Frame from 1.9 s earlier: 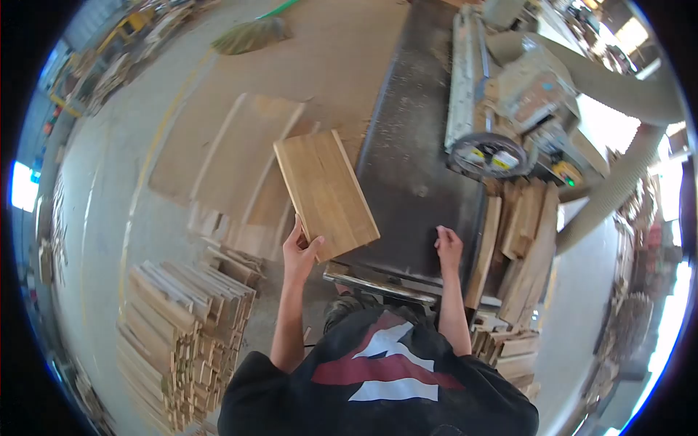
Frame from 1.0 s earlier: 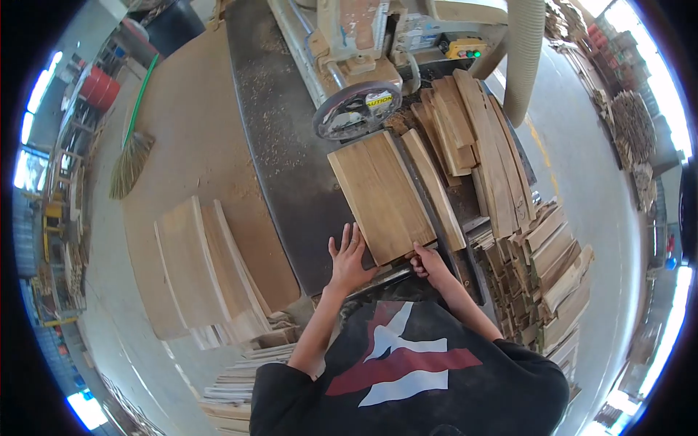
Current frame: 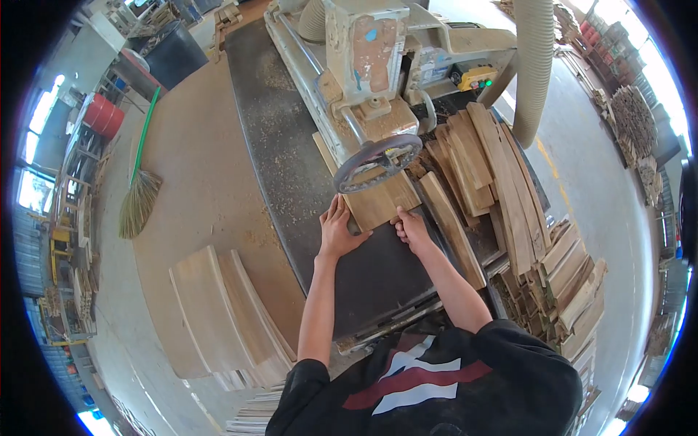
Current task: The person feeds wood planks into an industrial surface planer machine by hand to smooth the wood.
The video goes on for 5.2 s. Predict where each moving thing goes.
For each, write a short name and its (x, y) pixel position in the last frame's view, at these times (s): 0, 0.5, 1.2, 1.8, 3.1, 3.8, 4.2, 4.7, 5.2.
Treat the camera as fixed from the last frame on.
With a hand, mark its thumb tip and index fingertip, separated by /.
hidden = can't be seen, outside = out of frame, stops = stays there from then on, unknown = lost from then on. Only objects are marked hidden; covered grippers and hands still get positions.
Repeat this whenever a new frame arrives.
wood plank with dark crack: (369, 180) (321, 150) (230, 66) stops
wide wood plank with pale edge: (209, 311) (209, 311) (209, 311) (238, 312) (367, 274) (386, 259) (382, 254) (366, 224) (358, 204)
left hand: (367, 232)/(349, 200) (348, 198)/(328, 192) (218, 322)/(206, 322) (262, 329)/(241, 343) (384, 342)/(354, 313) (402, 322)/(382, 298) (400, 318)/(377, 290) (386, 291)/(362, 260) (376, 269)/(352, 239)
right hand: (399, 206)/(394, 222) (378, 217)/(381, 224) (398, 259)/(397, 260) (396, 259)/(399, 259) (397, 304)/(395, 289) (419, 287)/(419, 274) (416, 283)/(417, 270) (401, 255)/(403, 241) (391, 230)/(394, 218)

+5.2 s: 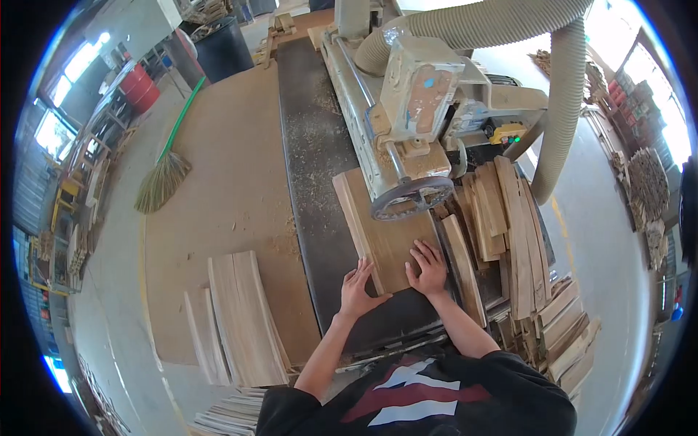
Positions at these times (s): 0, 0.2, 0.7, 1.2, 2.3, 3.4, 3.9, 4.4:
wide wood plank with pale edge: (387, 231) (391, 233) (396, 237) (391, 225) (348, 109) stops
long streaked wood plank: (246, 318) (246, 318) (246, 318) (246, 318) (265, 322) (408, 268) (402, 243) (402, 238)
left hand: (389, 295)/(372, 263) (389, 297)/(372, 265) (389, 295)/(372, 264) (390, 289)/(365, 260) (284, 333)/(258, 336) (405, 297)/(389, 289) (392, 257)/(374, 253) (384, 251)/(372, 249)
right hand: (410, 261)/(414, 250) (413, 263)/(417, 256) (439, 277)/(430, 287) (437, 263)/(430, 274) (393, 273)/(392, 270) (427, 307)/(428, 294) (413, 274)/(420, 256) (416, 271)/(420, 260)

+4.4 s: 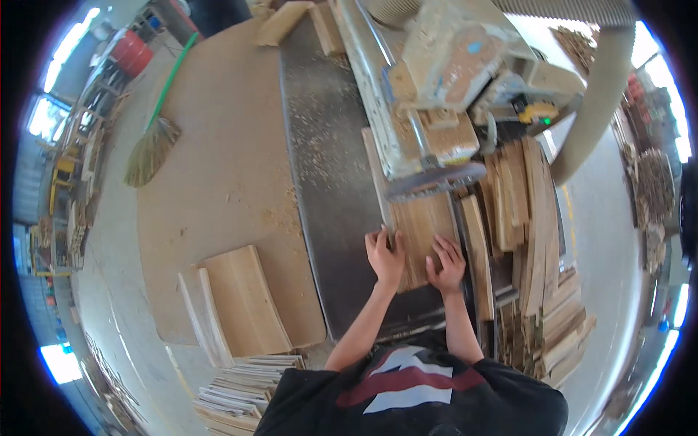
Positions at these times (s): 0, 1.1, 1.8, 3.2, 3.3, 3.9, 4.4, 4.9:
wood plank with dark crack: (282, 23) (282, 23) (302, 164) (243, 273) stops
long streaked wood plank: (417, 218) (400, 200) (415, 237) (452, 251) (446, 248) (433, 233) (436, 191) (363, 95)
left hand: (396, 233)/(383, 229) (310, 49)/(285, 45) (292, 185)/(270, 180) (411, 289)/(396, 265) (411, 288)/(396, 266) (408, 285)/(396, 277) (399, 240)/(389, 242) (293, 114)/(283, 115)
right hand: (430, 257)/(435, 246) (429, 257)/(436, 246) (433, 263)/(438, 254) (448, 265)/(434, 284) (448, 264)/(435, 284) (449, 260)/(436, 279) (431, 239)/(423, 244) (418, 254)/(417, 250)

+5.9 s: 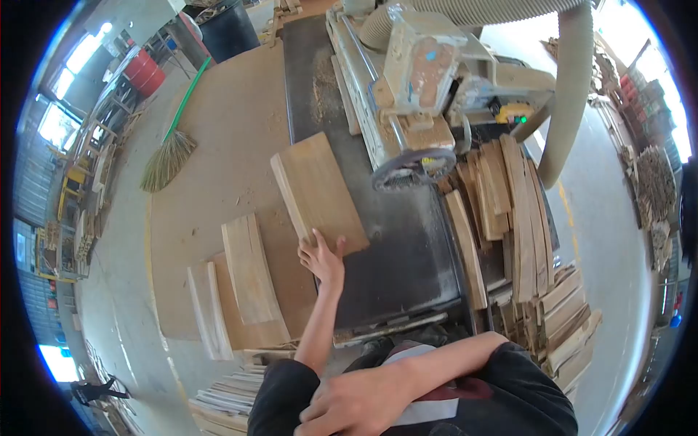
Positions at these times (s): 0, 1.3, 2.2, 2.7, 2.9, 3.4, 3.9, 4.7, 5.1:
wood plank with dark crack: (250, 269) (250, 269) (250, 269) (256, 266) (272, 258) (386, 261) (391, 262) (386, 231) (385, 215)
wide wood plank with pale edge: (318, 196) (421, 226) (272, 249) stops
left hand: (343, 240)/(315, 232) (407, 283)/(410, 261) (331, 233)/(310, 219) (284, 299)/(247, 286) (286, 295)/(277, 283) (359, 307)/(362, 293) (403, 325)/(389, 290) (399, 292)/(394, 261) (396, 267)/(390, 238)
right hand: outside (441, 264)/(430, 281) outside outside outside (424, 304)/(423, 292) (436, 306)/(438, 291) (437, 272)/(437, 260) (432, 246)/(431, 239)

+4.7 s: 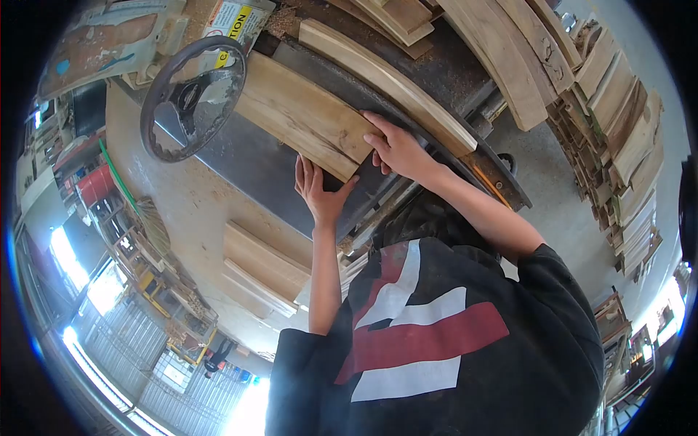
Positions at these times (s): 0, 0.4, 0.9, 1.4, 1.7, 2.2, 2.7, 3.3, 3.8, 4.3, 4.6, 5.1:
wood plank with dark crack: (300, 114) (282, 101) (264, 87) (257, 85) (258, 84) (260, 85) (263, 88) (267, 87) (308, 126) (318, 135) stops
narrow wood strip: (390, 84) (390, 84) (390, 84) (390, 84) (390, 84) (390, 84) (390, 84) (390, 84) (390, 84) (360, 59) (353, 71) (335, 85)
left hand: (353, 178)/(317, 155) (326, 157)/(289, 139) (296, 143)/(258, 126) (293, 151)/(251, 135) (293, 150)/(250, 135) (293, 149)/(251, 133) (298, 147)/(258, 133) (264, 114)/(231, 126) (321, 169)/(287, 165) (363, 211)/(305, 173) (361, 211)/(311, 177) (358, 212)/(308, 182)
right hand: (368, 139)/(363, 116) (332, 115)/(332, 98) (299, 97)/(298, 82) (300, 101)/(297, 85) (301, 101)/(301, 84) (300, 103)/(300, 87) (301, 102)/(298, 87) (295, 108)/(288, 96) (367, 149)/(358, 119) (405, 106)/(406, 63) (395, 121)/(390, 78) (379, 125)/(364, 100)

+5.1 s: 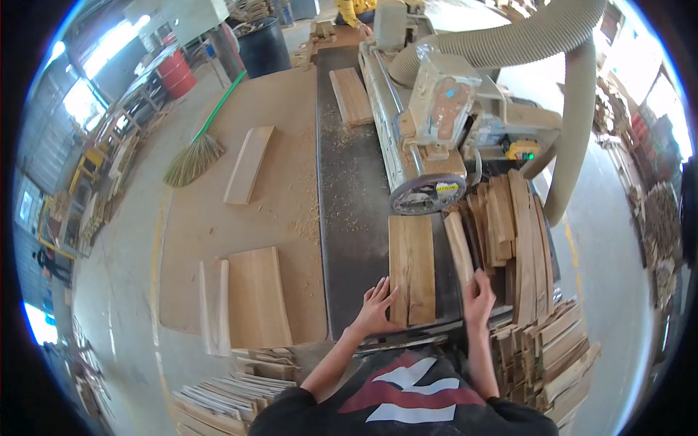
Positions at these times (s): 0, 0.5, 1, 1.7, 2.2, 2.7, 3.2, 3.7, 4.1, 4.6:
wood plank with dark crack: (412, 269) (414, 266) (412, 234) (413, 227) (407, 219) (394, 211) (395, 221) (398, 211) (393, 191) (382, 158)
narrow wood strip: (460, 256) (446, 267) (444, 244) (443, 250) stops
left hand: (403, 326)/(397, 286) (413, 324)/(404, 289) (412, 277)/(399, 243) (389, 239)/(393, 236) (388, 217)/(382, 217) (349, 120)/(348, 123) (383, 223)/(374, 213) (392, 228)/(385, 230) (372, 218)/(370, 211) (393, 251)/(388, 232)
right hand: (471, 284)/(478, 270) (445, 270)/(454, 253) (427, 274)/(442, 250) (438, 271)/(435, 260) (437, 277)/(435, 273) (439, 271)/(435, 268) (439, 274)/(437, 268) (441, 283)/(437, 274) stops

